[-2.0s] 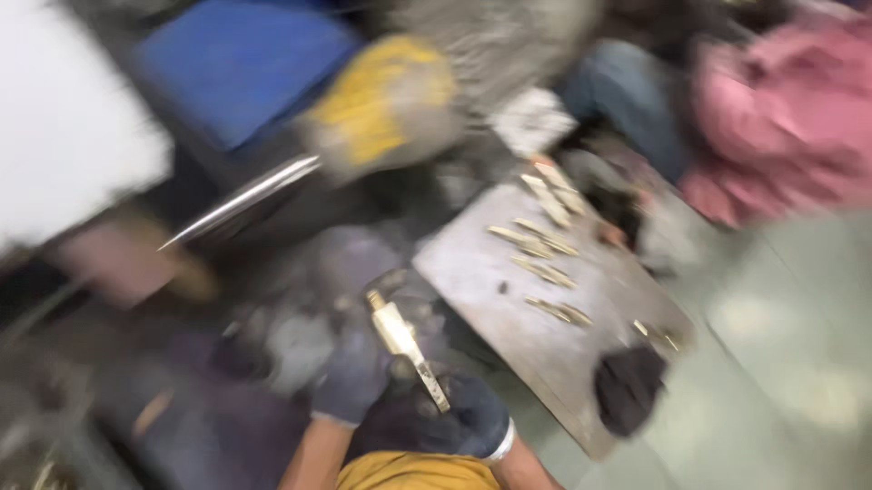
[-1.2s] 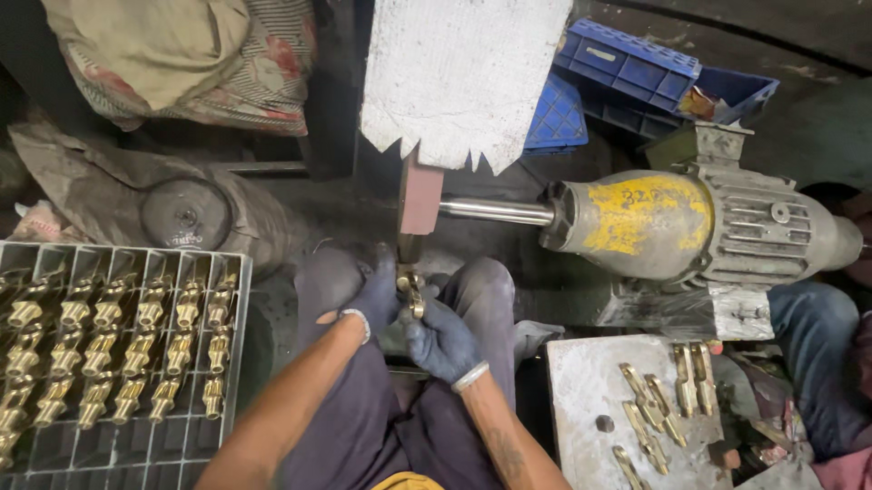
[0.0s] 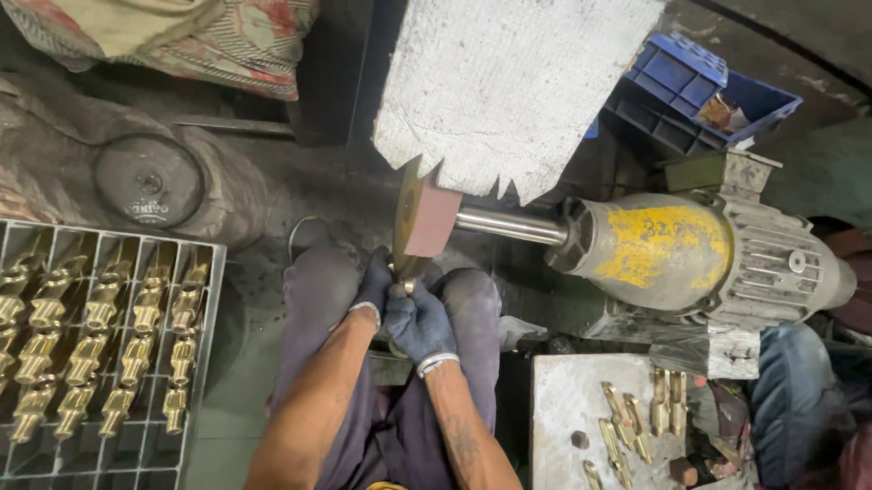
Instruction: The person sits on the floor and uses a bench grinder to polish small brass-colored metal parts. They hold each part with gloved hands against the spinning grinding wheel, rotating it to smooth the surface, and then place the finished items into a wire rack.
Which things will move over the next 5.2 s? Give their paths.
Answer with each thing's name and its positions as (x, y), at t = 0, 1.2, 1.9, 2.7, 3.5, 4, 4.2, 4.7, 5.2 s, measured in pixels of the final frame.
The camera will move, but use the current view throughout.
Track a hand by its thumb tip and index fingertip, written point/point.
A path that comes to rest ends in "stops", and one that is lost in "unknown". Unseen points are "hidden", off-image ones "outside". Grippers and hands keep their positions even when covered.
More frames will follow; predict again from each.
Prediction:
brass metal part: (406, 282) (430, 420) (407, 304) (405, 286) (403, 352) (452, 405) (442, 367) (419, 287) (427, 284)
left hand: (384, 247)/(408, 264) (406, 342)/(430, 338) (386, 256)/(417, 277) (383, 241)/(426, 271) (360, 315)/(393, 302) (378, 409)/(395, 368) (375, 377)/(381, 351) (371, 292)/(375, 274) (379, 288)/(384, 273)
right hand: (415, 281)/(403, 282) outside/(425, 446) (407, 327)/(400, 333) (407, 291)/(404, 298) (431, 393)/(404, 373) (506, 431)/(511, 401) (494, 386)/(500, 359) (458, 296)/(458, 278) (464, 296)/(464, 279)

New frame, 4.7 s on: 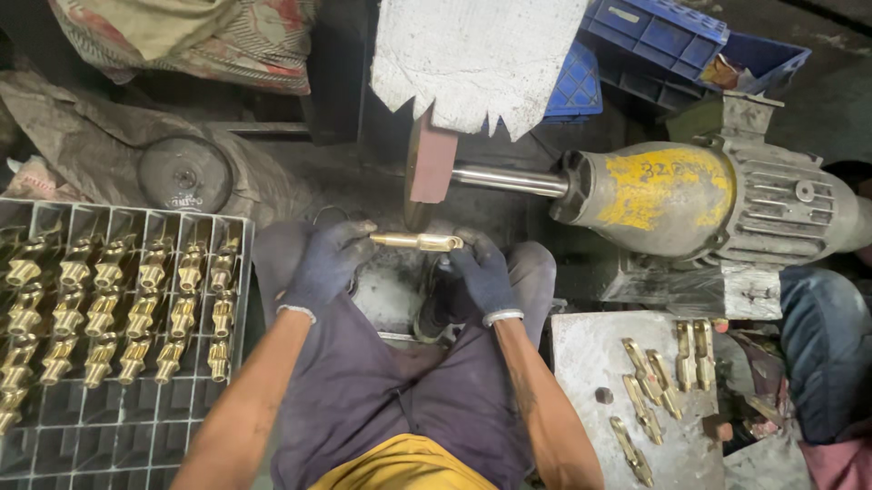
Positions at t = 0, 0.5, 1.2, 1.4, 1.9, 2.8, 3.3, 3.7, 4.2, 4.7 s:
brass metal part: (417, 242) (425, 241) (417, 246) (421, 246) (422, 243) (423, 246) (427, 249) (469, 305) (518, 330) (436, 298)
left hand: (371, 245)/(375, 231) (378, 240)/(384, 230) (374, 243)/(380, 240) (378, 240)/(384, 247) (375, 246)/(381, 243) (384, 244)/(389, 240) (387, 244)/(392, 240) (416, 356)/(423, 340) (451, 381)/(463, 360) (391, 301)/(398, 263)
right hand: (455, 251)/(455, 236) (462, 251)/(462, 239) (454, 252)/(448, 250) (457, 252)/(451, 256) (455, 244)/(451, 253) (460, 246)/(455, 254) (468, 253)/(461, 263) (528, 284)/(528, 253) (451, 382)/(455, 367) (470, 324)/(472, 300)

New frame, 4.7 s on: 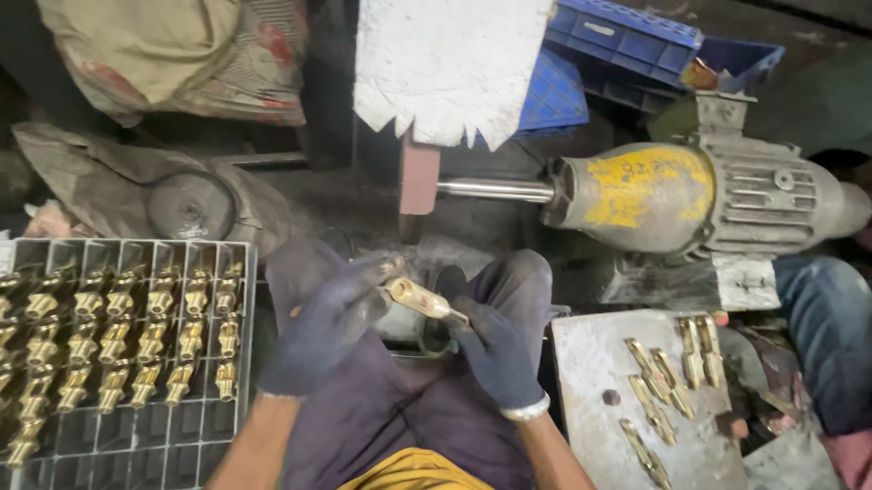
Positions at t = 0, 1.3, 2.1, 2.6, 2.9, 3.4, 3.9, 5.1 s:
brass metal part: (425, 299) (406, 264) (418, 248) (413, 243) (414, 243) (419, 247) (428, 255) (438, 315)
left hand: (381, 303)/(386, 267) (363, 247)/(374, 237) (373, 250)/(382, 248) (365, 245)/(370, 237) (367, 243)/(374, 245) (370, 261)/(381, 250) (379, 269)/(389, 257) (426, 312)/(433, 296)
right hand: (460, 324)/(461, 302) (441, 289)/(438, 281) (461, 251)/(457, 243) (453, 243)/(449, 244) (452, 240)/(446, 242) (454, 243)/(447, 244) (470, 264)/(468, 252) (402, 360)/(421, 354)

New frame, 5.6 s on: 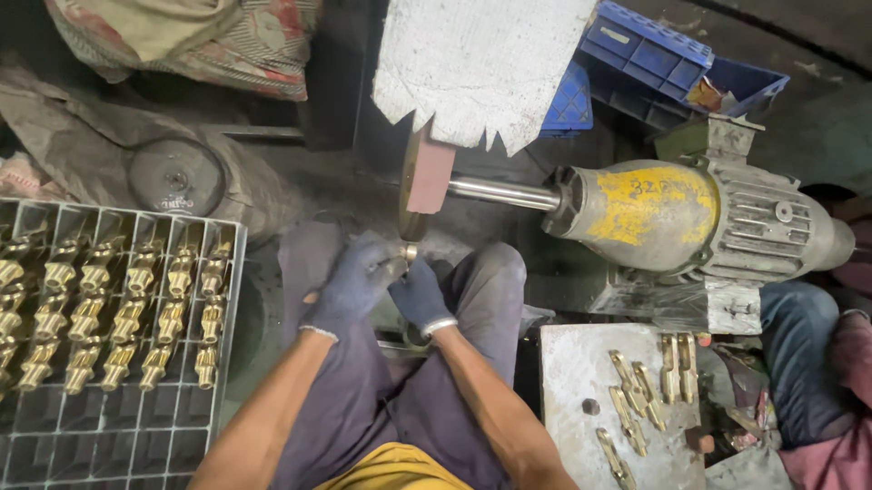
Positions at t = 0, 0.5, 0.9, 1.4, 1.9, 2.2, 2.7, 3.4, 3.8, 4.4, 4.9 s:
brass metal part: (409, 259) (398, 273) (405, 271) (410, 254) (402, 275) (405, 297) (383, 260) (379, 243) (400, 297) (398, 289) (398, 258)
left hand: (402, 267)/(404, 258) (397, 255)/(401, 256) (384, 264)/(397, 256) (402, 256)/(410, 253) (382, 265)/(393, 257) (380, 297)/(381, 287) (320, 272)/(335, 270) (337, 254)/(340, 245) (349, 282)/(361, 279) (391, 258)/(405, 260) (390, 245)/(403, 246)
right hand: (394, 277)/(396, 263) (372, 316)/(379, 313) (401, 294)/(399, 303) (388, 278)/(394, 272) (398, 298)/(395, 305) (412, 347)/(415, 342) (429, 277)/(432, 262) (416, 250)/(418, 257) (435, 345)/(434, 326) (396, 320)/(380, 312) (401, 258)/(385, 256)

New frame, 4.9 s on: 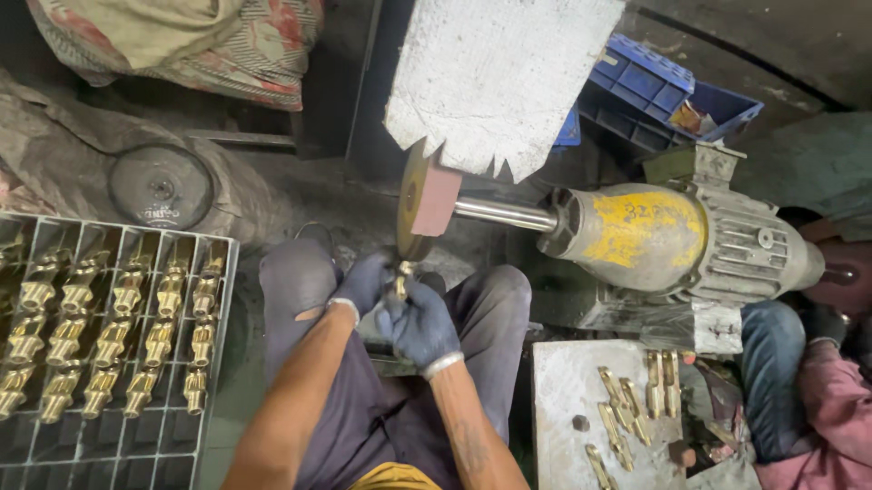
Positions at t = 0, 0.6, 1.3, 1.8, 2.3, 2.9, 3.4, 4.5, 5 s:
brass metal part: (403, 280) (414, 302) (412, 291) (457, 345) (429, 277) (417, 261) (455, 338) (424, 288) (405, 263)
left hand: (392, 265)/(405, 266) (398, 274)/(412, 280) (396, 269)/(408, 271) (410, 343)/(421, 336) (381, 320)/(389, 301) (365, 275)/(379, 262) (476, 394)/(482, 368) (378, 273)/(379, 280) (371, 245)/(373, 266)
right hand: (410, 284)/(394, 282) (419, 310)/(404, 307) (422, 291)/(410, 291) (492, 383)/(485, 364) (470, 289)/(463, 279) (459, 270)/(458, 274) (474, 392)/(486, 372) (507, 289)/(476, 281) (478, 262)/(448, 269)

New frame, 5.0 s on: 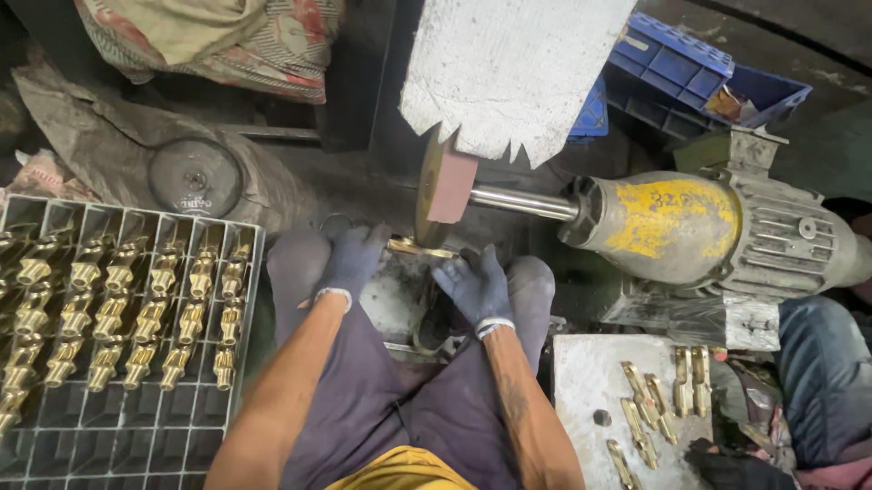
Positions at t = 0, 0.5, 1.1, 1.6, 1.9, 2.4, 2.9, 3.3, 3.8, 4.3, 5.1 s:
brass metal part: (420, 249) (428, 263) (428, 347) outside (84, 434) stops
brass metal part: (621, 464) (621, 464) (621, 464) (621, 464) (621, 464) (621, 464) (642, 458) (666, 451) (675, 426) (516, 404) (449, 293)
left hand: (384, 229)/(388, 251) (389, 245)/(392, 260) (353, 361)/(361, 344) outside (71, 447)/(101, 450) (292, 340)/(286, 340) (452, 357)/(440, 350) (502, 385)/(487, 371) (572, 357)/(595, 375) (470, 308)/(499, 325) (415, 244)/(447, 265)
right hand: (494, 248)/(463, 255) (495, 263)/(471, 263) (514, 327)/(484, 286) (468, 308)/(474, 268) (518, 307)/(529, 276) (560, 390)/(581, 370) (625, 473)/(633, 462) (632, 446)/(640, 442) (635, 463)/(640, 442) (525, 432)/(485, 394) (457, 305)/(444, 298)

